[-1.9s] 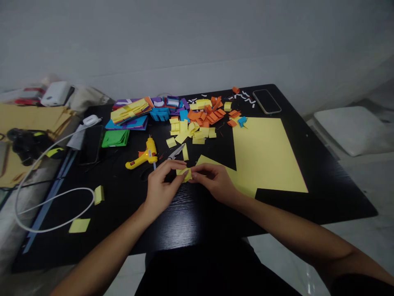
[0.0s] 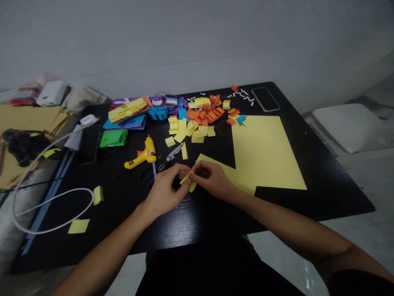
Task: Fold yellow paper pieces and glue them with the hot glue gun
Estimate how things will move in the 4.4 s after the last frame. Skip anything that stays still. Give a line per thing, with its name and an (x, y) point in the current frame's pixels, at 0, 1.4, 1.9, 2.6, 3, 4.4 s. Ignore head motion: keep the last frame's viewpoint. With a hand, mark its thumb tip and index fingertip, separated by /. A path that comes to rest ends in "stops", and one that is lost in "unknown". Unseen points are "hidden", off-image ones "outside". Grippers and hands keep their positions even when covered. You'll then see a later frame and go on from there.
left hand: (190, 179)/(192, 173) (181, 179)/(185, 177) (186, 181)/(186, 181) (186, 174)/(184, 172) (188, 174)/(184, 171) (188, 177)/(186, 165)
right hand: (188, 176)/(192, 176) (192, 182)/(189, 175) (188, 181)/(192, 179) (189, 176)/(193, 168) (188, 177)/(192, 172) (189, 174)/(191, 167)

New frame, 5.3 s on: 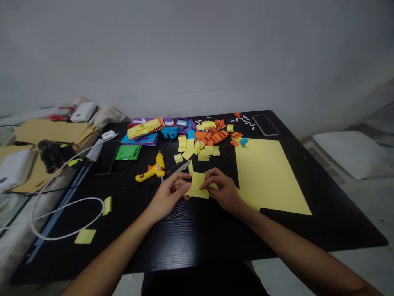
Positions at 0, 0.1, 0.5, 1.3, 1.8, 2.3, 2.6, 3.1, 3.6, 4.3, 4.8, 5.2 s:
left hand: (193, 184)/(191, 180) (195, 186)/(192, 184) (196, 188)/(193, 188) (192, 189)/(191, 183) (190, 191)/(194, 188) (191, 193)/(195, 191) (190, 195)/(195, 195) (188, 191)/(194, 189) (189, 192)/(191, 187) (192, 196)/(197, 194) (190, 190)/(192, 189) (191, 188)/(194, 189)
right hand: (203, 185)/(201, 189) (202, 186)/(200, 191) (196, 190)/(200, 179) (197, 185)/(196, 184) (196, 187)/(195, 182) (196, 190)/(198, 181) (197, 189)/(199, 181) (197, 189)/(199, 183) (196, 189)/(197, 185) (196, 190)/(199, 185) (197, 188)/(197, 181) (196, 188)/(197, 178)

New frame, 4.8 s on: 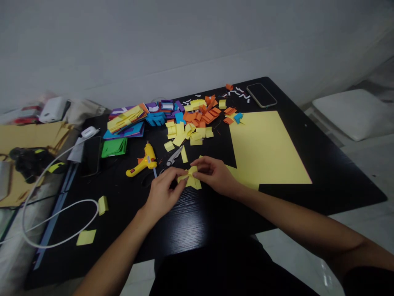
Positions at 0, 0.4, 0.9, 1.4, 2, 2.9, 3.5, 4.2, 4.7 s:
right hand: (192, 175)/(191, 167) (191, 175)/(191, 165) (190, 175)/(190, 172) (193, 174)/(192, 175) (191, 176)/(188, 175) (190, 178)/(188, 174) (188, 183)/(188, 174) stops

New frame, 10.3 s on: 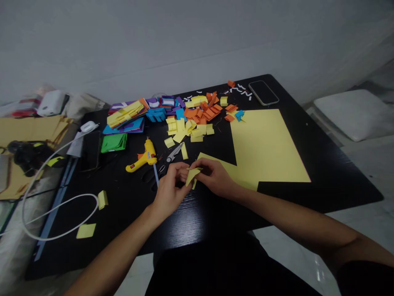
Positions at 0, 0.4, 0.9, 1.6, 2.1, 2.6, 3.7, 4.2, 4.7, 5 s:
left hand: (192, 181)/(188, 168) (185, 173)/(189, 170) (194, 172)/(190, 174) (194, 175)/(192, 177) (194, 174)/(191, 175) (192, 173)/(190, 175) (187, 171)/(184, 171) (188, 171)/(182, 175) stops
right hand: (192, 175)/(189, 172) (194, 170)/(190, 168) (191, 172)/(192, 167) (192, 174)/(192, 168) (192, 174)/(194, 166) (190, 173)/(192, 167) (191, 173)/(194, 165) (189, 178)/(192, 168) stops

